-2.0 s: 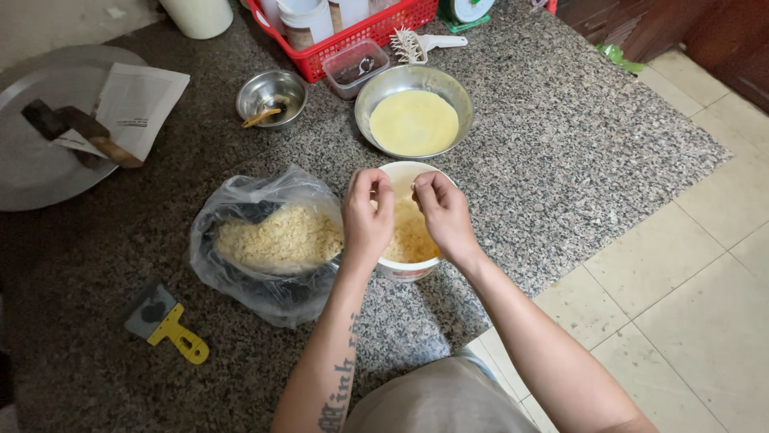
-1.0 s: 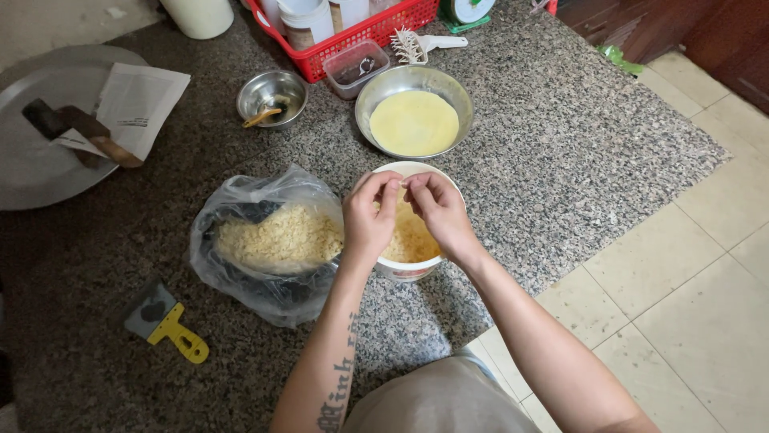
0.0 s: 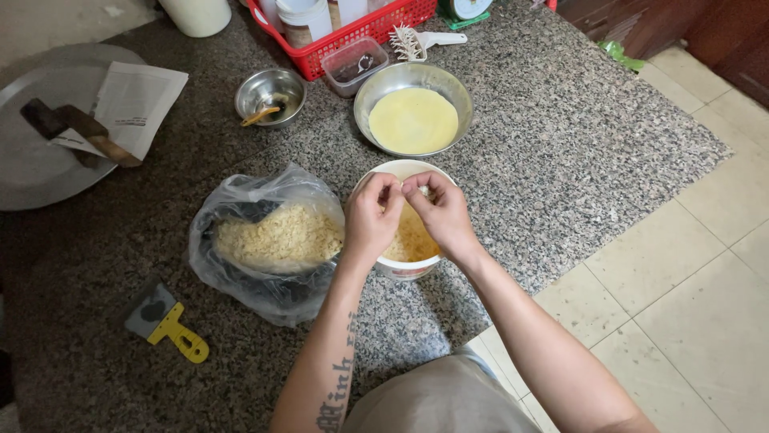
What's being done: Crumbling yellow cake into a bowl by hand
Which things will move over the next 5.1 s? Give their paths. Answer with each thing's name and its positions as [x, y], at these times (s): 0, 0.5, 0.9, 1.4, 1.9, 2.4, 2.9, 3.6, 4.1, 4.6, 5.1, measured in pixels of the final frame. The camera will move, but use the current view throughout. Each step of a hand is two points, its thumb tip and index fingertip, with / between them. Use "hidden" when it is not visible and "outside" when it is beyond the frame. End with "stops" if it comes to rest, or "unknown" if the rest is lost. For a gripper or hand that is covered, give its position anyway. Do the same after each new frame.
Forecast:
left hand: [397, 187]/[397, 189] [398, 189]/[397, 192] [400, 190]/[398, 193] [384, 188]/[387, 197] [411, 192]/[409, 181] [394, 179]/[396, 180] [386, 178]/[388, 183] [386, 176]/[388, 181] [401, 184]/[399, 185] [392, 180]/[394, 181] [405, 185]/[402, 185]
right hand: [404, 184]/[403, 180] [412, 187]/[406, 187] [410, 183]/[403, 187] [422, 176]/[411, 183] [417, 188]/[407, 161] [418, 181]/[405, 176] [417, 179]/[410, 183] [419, 180]/[409, 182] [416, 188]/[405, 165] [412, 184]/[405, 184] [412, 181]/[407, 183]

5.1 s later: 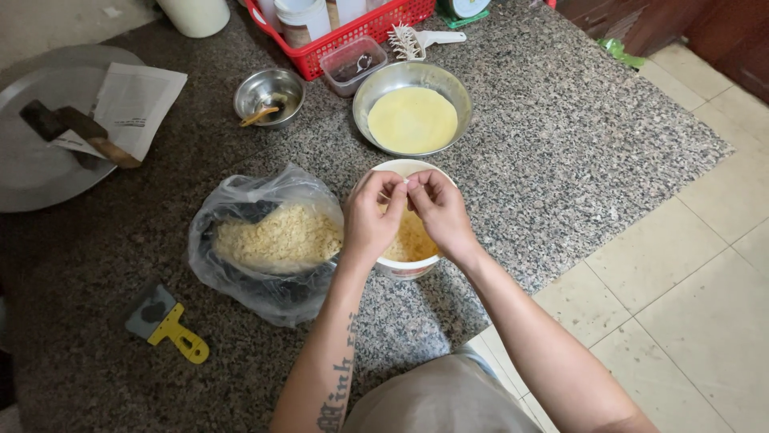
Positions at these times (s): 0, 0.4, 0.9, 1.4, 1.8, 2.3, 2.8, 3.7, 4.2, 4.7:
left hand: [404, 184]/[401, 184] [386, 178]/[389, 179] [382, 180]/[384, 183] [386, 180]/[388, 180] [392, 180]/[395, 179] [392, 181]/[395, 180] [389, 182]/[390, 184] [407, 187]/[406, 186] [397, 182]/[401, 183] [385, 177]/[392, 177]
right hand: [411, 181]/[406, 183] [417, 183]/[411, 175] [410, 180]/[406, 183] [420, 176]/[413, 179] [410, 179]/[404, 190] [418, 176]/[402, 184] [416, 184]/[410, 163] [414, 189]/[408, 162] [403, 187]/[401, 186] [419, 175]/[409, 185]

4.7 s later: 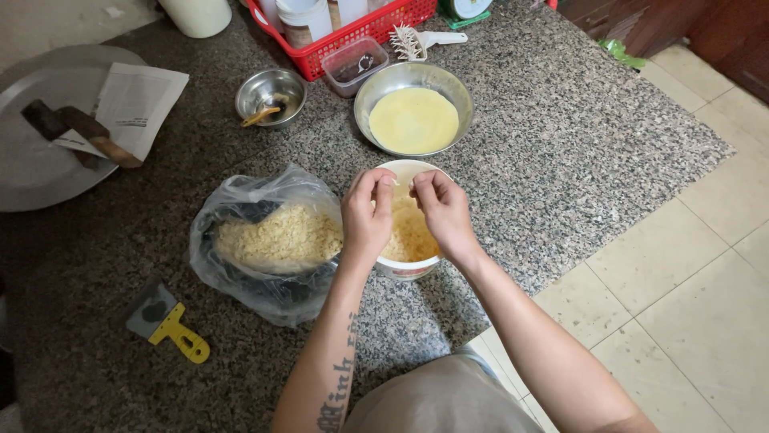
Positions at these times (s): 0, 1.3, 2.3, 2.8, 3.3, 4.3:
left hand: [386, 177]/[393, 177] [379, 182]/[381, 182] [394, 184]/[395, 183] [385, 180]/[387, 180] [398, 185]/[397, 183] [399, 190]/[397, 192]
right hand: [419, 175]/[409, 185] [427, 172]/[413, 183] [422, 184]/[410, 168] [417, 187]/[404, 181] [406, 186]/[403, 180] [409, 188]/[406, 191]

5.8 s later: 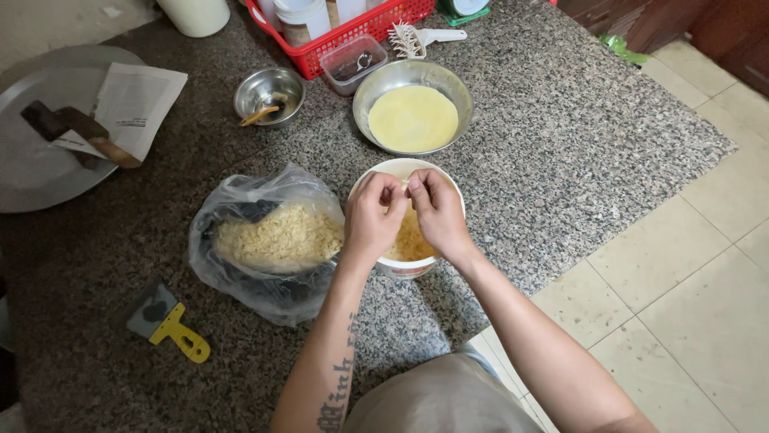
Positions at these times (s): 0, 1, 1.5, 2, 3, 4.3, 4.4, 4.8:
small pale yellow piece of cake: [405, 183] [403, 182] [407, 188] [415, 184] [405, 182] [418, 176] [421, 174] [406, 184]
left hand: [400, 189]/[396, 194] [384, 177]/[389, 178] [387, 178]/[389, 180] [408, 190]/[406, 178] [393, 181]/[393, 181] [376, 180]/[378, 179] [367, 180]/[370, 182] [398, 183]/[400, 186]
right hand: [413, 178]/[407, 186] [416, 176]/[409, 183] [416, 179]/[410, 183] [416, 189]/[412, 167] [410, 181]/[405, 186] [430, 170]/[419, 180] [434, 171]/[423, 179] [411, 179]/[406, 189]

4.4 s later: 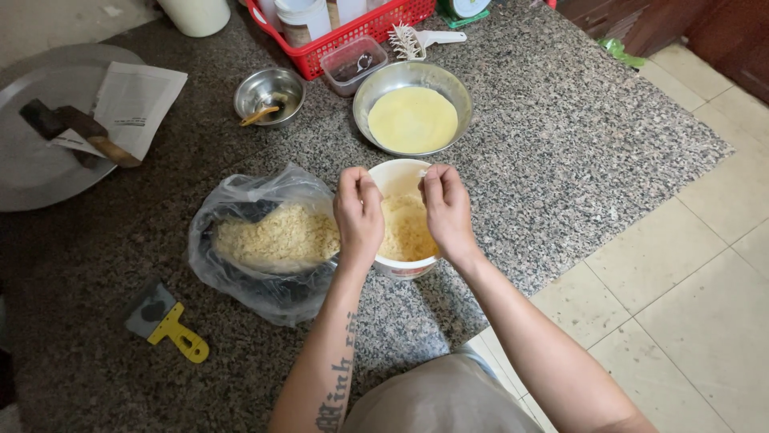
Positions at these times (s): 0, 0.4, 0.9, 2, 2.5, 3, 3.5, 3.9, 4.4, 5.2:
small pale yellow piece of cake: [422, 174] [406, 185] [416, 193] [420, 180] [409, 184] [410, 182] [410, 183] [414, 179] [410, 184] [402, 179]
left hand: [368, 180]/[371, 182] [399, 184]/[401, 187] [399, 190]/[398, 181] [390, 181]/[390, 180] [393, 182]/[395, 184] [404, 186]/[404, 187] [407, 187]/[403, 189] [376, 176]/[380, 176] [394, 184]/[394, 184] [383, 176]/[386, 177]
right hand: [435, 172]/[423, 180] [412, 180]/[406, 190] [422, 169]/[414, 166] [422, 179]/[413, 166] [416, 184]/[406, 167] [416, 184]/[405, 167] [415, 188]/[408, 167] [427, 180]/[415, 169] [428, 183]/[421, 162] [417, 177]/[410, 181]

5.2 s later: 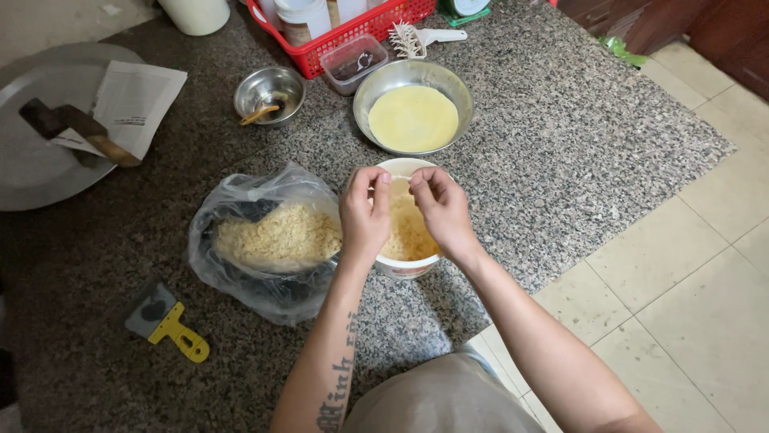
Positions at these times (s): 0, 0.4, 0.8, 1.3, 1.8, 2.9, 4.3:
small pale yellow piece of cake: [401, 178] [428, 170] [412, 177] [410, 176] [411, 178] [418, 179] [432, 171]
left hand: [383, 175]/[385, 177] [374, 173]/[377, 176] [382, 177]/[381, 179] [380, 176]/[383, 178] [392, 184]/[392, 187] [400, 181]/[399, 182] [371, 173]/[380, 170]
right hand: [416, 176]/[409, 180] [438, 167]/[429, 172] [423, 172]/[414, 179] [422, 172]/[412, 178] [421, 171]/[414, 177] [421, 179]/[417, 155] [442, 169]/[429, 160]

